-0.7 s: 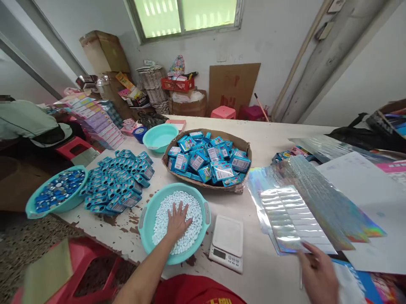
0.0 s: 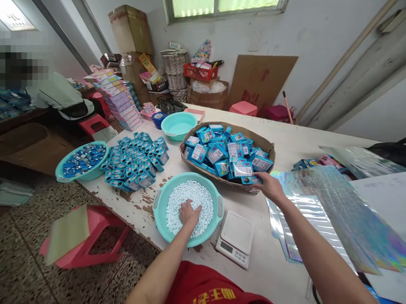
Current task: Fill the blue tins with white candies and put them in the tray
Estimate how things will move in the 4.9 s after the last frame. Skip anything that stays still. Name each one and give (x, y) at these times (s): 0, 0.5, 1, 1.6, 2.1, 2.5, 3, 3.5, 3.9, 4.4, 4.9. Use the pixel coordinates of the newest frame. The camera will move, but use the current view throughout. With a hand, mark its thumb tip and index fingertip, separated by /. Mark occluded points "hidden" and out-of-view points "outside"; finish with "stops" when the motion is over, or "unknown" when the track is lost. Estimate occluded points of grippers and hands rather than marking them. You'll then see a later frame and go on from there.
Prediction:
blue candy tin: (251, 179) (226, 204) (202, 209) (203, 206) (201, 204) (202, 204) (211, 203) (209, 203) (200, 207) (195, 210) (195, 210)
handful of white candies: hidden (192, 212) (189, 202) (192, 199) (192, 198) (193, 201) hidden hidden hidden hidden hidden
left hand: (199, 207)/(191, 203) (194, 201)/(193, 204) (187, 186)/(186, 190) (189, 182)/(187, 186) (190, 182)/(190, 188) (189, 181)/(189, 184) (187, 183)/(188, 186) (201, 218)/(198, 217) (182, 189)/(184, 196) (179, 187)/(180, 191) (179, 185)/(182, 195)
right hand: (251, 185)/(252, 176) (227, 200)/(231, 193) (198, 212)/(201, 204) (197, 210)/(200, 202) (197, 208)/(200, 201) (198, 206)/(201, 199) (205, 206)/(210, 198) (207, 205)/(212, 197) (196, 211)/(201, 203) (191, 212)/(195, 205) (191, 214)/(195, 206)

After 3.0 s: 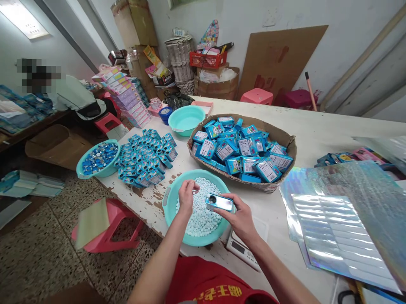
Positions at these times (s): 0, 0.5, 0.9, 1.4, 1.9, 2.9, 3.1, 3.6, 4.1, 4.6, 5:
blue candy tin: (220, 203) (218, 204) (209, 207) (204, 210) (203, 211) (208, 210) (208, 213) (217, 216) (241, 226) (261, 237) (259, 237)
left hand: (195, 181)/(196, 184) (210, 216)/(207, 215) (190, 189)/(192, 194) (187, 187)/(188, 190) (186, 185)/(190, 194) (201, 188)/(202, 195) (194, 187)/(196, 193) (197, 207)/(198, 205) (196, 210)/(196, 201) (212, 214)/(198, 206) (214, 216)/(210, 211)
right hand: (214, 206)/(219, 197) (216, 206)/(222, 197) (205, 210)/(210, 202) (199, 212)/(203, 204) (200, 213)/(203, 206) (202, 214)/(205, 207) (203, 216)/(207, 208) (213, 219)/(217, 210) (236, 232)/(240, 222) (258, 231)/(265, 221) (256, 171)/(270, 157)

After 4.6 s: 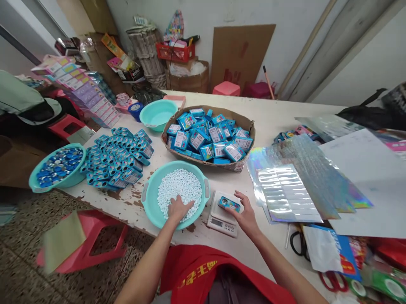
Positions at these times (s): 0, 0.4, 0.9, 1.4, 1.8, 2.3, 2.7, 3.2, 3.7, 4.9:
blue candy tin: (233, 152) (231, 148) (235, 168) (200, 191) (198, 196) (184, 192) (184, 193) (183, 189) (183, 189) (188, 185)
left hand: (192, 199)/(178, 194) (193, 200)/(190, 196) (170, 182)/(175, 182) (166, 174)/(168, 177) (163, 177)/(165, 179) (162, 172)/(166, 175) (163, 173)/(167, 175) (165, 171)/(167, 174) (166, 171)/(168, 173) (185, 200)/(184, 199)
right hand: (228, 202)/(234, 193) (225, 153)/(235, 140) (237, 168)/(231, 153) (192, 200)/(195, 178) (204, 179)/(190, 184) (180, 196)/(182, 187) (181, 198)/(181, 189) (178, 195)/(178, 186) (179, 196)/(178, 186) (184, 188)/(188, 180)

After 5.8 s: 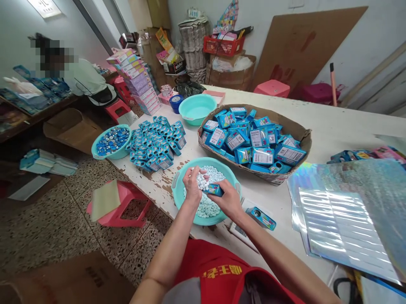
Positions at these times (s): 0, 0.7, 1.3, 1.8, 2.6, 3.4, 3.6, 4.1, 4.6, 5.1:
blue candy tin: (262, 219) (262, 219) (262, 219) (262, 219) (262, 219) (202, 149) (176, 153) (174, 162) stops
blue candy tin: (214, 190) (215, 187) (216, 188) (216, 191) (271, 195) (263, 219) (262, 215) (262, 215) (266, 214) (224, 197)
handful of white candies: hidden hidden hidden hidden hidden hidden hidden hidden (204, 198) (217, 187)
left hand: (199, 166)/(198, 171) (203, 164)/(201, 169) (208, 165)/(206, 170) (210, 165)/(204, 171) (210, 187)/(211, 183) (202, 153)/(196, 147) (178, 157)/(173, 153) (194, 172)/(193, 168) (211, 187)/(207, 193) (215, 169)/(215, 181)
right hand: (210, 194)/(210, 186) (211, 193)/(212, 183) (212, 194)/(213, 184) (212, 194)/(214, 184) (274, 200)/(280, 189) (262, 220)/(268, 215) (273, 224)/(279, 215) (299, 232)/(291, 228) (265, 215)/(269, 211) (224, 202)/(227, 195)

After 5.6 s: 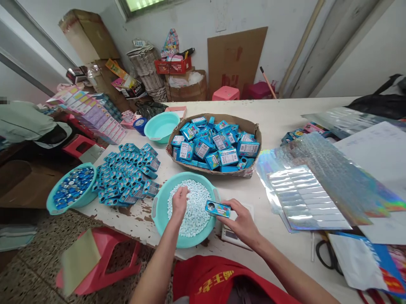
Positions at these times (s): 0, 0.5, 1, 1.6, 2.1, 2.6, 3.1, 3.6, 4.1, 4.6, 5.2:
blue candy tin: (218, 209) (239, 212) (240, 212) (240, 212) (240, 212) (138, 203) stops
blue candy tin: (213, 160) (213, 160) (204, 168) (269, 203) (283, 219) (249, 209) (259, 218) (247, 208) (223, 211) (194, 212) (197, 215)
handful of white candies: hidden hidden hidden hidden hidden hidden hidden hidden (187, 220) (178, 206) (184, 212)
left hand: (186, 187)/(187, 193) (215, 160)/(208, 155) (196, 165)/(196, 163) (239, 201)/(234, 187) (239, 213)/(239, 202) (139, 204)/(132, 200) (177, 196)/(175, 189) (211, 208)/(208, 206) (191, 206)/(190, 212) (171, 194)/(174, 197) (177, 194)/(178, 197)
right hand: (219, 215)/(221, 207) (239, 218)/(243, 207) (251, 203)/(256, 191) (274, 200)/(280, 192) (286, 210)/(293, 206) (247, 208)/(251, 198) (265, 203)/(253, 203) (261, 197)/(236, 194) (230, 195)/(215, 197) (194, 217)/(195, 207) (194, 219)/(195, 211)

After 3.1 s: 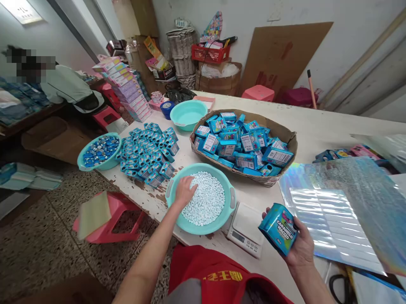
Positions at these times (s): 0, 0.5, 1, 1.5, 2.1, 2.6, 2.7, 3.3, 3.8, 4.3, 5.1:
blue candy tin: (280, 228) (269, 215) (245, 211) (210, 203) (214, 207) (206, 198) (200, 198) (186, 192) (191, 194) (214, 206) (204, 204)
handful of white candies: hidden hidden (199, 207) (197, 193) (201, 200) (196, 192) (192, 190) hidden hidden hidden hidden
left hand: (192, 182)/(192, 176) (223, 204)/(220, 201) (205, 196)/(203, 201) (194, 179)/(195, 183) (199, 181)/(198, 184) (197, 174)/(198, 178) (193, 172)/(195, 176) (187, 169)/(188, 173) (188, 168)/(192, 171) (209, 207)/(207, 198) (198, 182)/(197, 184)
right hand: (292, 215)/(276, 211) (288, 207)/(259, 197) (257, 196)/(235, 194) (209, 207)/(212, 198) (209, 209)/(212, 202) (203, 202)/(208, 195) (198, 200)/(203, 194) (186, 195)/(193, 190) (191, 199)/(200, 194) (213, 210)/(223, 206) (203, 206)/(210, 202)

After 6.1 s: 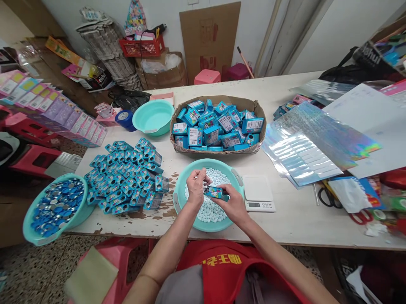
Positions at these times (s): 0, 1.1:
handful of white candies: (205, 187) (213, 189)
left hand: (205, 168)/(205, 175) (213, 168)/(213, 172)

